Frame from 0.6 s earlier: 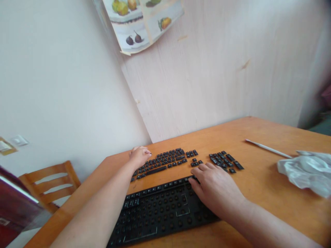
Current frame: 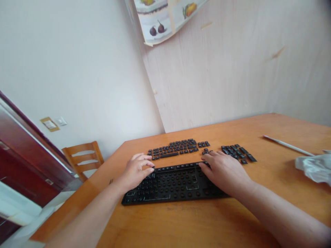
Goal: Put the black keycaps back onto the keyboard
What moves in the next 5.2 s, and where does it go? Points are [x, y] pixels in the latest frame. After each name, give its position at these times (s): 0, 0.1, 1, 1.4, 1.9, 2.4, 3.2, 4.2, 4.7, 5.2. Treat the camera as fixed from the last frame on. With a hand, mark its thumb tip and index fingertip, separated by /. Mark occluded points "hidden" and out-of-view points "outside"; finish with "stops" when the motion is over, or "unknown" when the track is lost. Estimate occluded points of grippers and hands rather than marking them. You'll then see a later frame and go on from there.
small black keycap: [154, 167] [153, 171] [155, 175] stops
left hand: [152, 169]/[153, 168] [152, 172]/[153, 171] [156, 175]/[157, 174] [156, 176]/[157, 175] [155, 176]/[156, 175] [156, 175]/[158, 176] stops

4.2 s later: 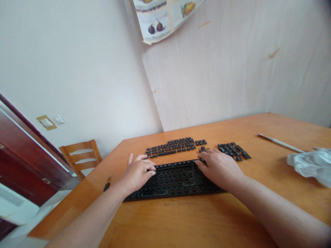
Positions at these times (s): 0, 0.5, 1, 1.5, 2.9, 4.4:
left hand: [154, 172]/[156, 173] [154, 172]/[156, 173] [154, 173]/[157, 173] [155, 173]/[157, 174] [146, 176]/[155, 175] [166, 142]/[166, 141]

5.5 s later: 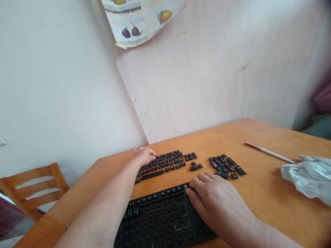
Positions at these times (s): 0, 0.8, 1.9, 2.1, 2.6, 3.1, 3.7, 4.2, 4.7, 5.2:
small black keycap: [155, 157] [147, 169] [141, 206] stops
left hand: [155, 158]/[156, 156] [146, 171]/[147, 169] [140, 210]/[142, 207] [140, 210]/[141, 207] [140, 209]/[141, 207] [140, 210]/[141, 208] [139, 207]/[141, 208] [139, 212]/[142, 209] stops
right hand: [191, 189]/[195, 197] [193, 185]/[197, 191] stops

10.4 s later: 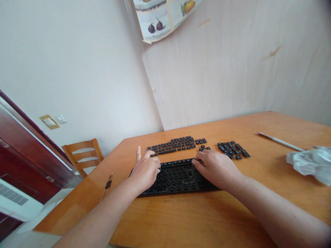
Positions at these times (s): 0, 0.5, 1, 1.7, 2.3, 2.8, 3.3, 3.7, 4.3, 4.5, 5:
small black keycap: [159, 169] [159, 168] [174, 168] [181, 167] [180, 166] [180, 167] [186, 165] [189, 164] [168, 167] [161, 167] [152, 149]
left hand: [158, 170]/[162, 172] [157, 170]/[161, 172] [174, 171]/[175, 172] [179, 171]/[181, 169] [178, 165]/[179, 165] [180, 166]/[179, 165] [135, 145]/[139, 148] [130, 151]/[136, 154] [149, 157]/[149, 166] stops
right hand: [194, 160]/[200, 165] [195, 159]/[201, 164] [186, 167]/[187, 174] [187, 171]/[181, 168] [184, 169]/[180, 170] [185, 170]/[181, 169] [189, 168]/[188, 167] [191, 166]/[190, 166] [170, 170]/[169, 170] [163, 167]/[163, 168] [153, 152]/[155, 153]

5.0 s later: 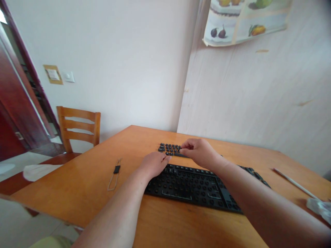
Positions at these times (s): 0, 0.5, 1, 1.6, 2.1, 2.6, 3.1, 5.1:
small black keycap: [181, 148] [181, 167] [181, 171] [181, 172] [181, 172] [182, 173] [182, 173] hidden
left hand: [172, 157]/[166, 165] [173, 159]/[166, 166] [174, 161]/[167, 166] [175, 163]/[167, 167] stops
right hand: [181, 151]/[183, 153] [183, 170]/[183, 172] [184, 173]/[184, 174] [183, 173]/[184, 175] [183, 174]/[185, 176] [188, 172]/[185, 179] [188, 175]/[182, 180] unknown

